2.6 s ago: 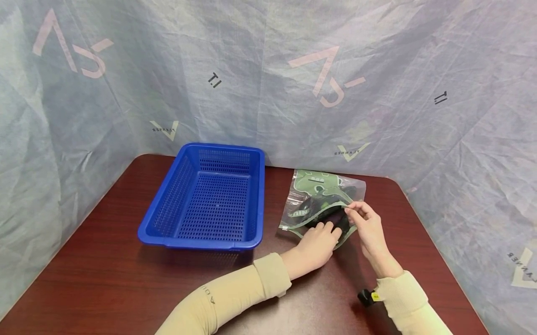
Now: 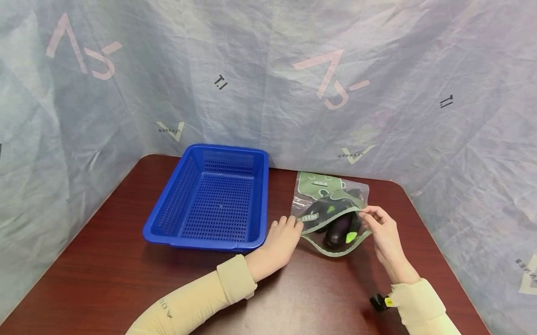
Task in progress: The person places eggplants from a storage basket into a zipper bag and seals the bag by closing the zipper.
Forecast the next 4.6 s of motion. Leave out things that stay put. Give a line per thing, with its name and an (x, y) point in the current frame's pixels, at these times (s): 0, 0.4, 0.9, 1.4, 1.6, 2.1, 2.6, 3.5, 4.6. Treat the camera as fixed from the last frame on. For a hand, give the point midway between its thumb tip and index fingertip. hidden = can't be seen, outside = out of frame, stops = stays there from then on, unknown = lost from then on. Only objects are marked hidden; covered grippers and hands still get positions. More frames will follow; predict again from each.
right hand: (362, 213) (364, 214) (368, 218) (370, 220) (357, 221) (318, 233) (308, 235) (309, 237) (324, 241)

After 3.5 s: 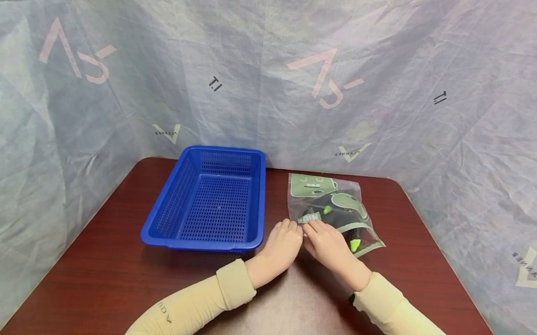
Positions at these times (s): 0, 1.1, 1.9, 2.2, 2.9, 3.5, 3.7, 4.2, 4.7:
left hand: (298, 234) (295, 235) (312, 238) (311, 238) (306, 238) (302, 237) stops
right hand: (307, 236) (321, 239) (321, 241) (320, 240) (327, 239) (334, 242) (337, 242) (347, 243) (357, 245)

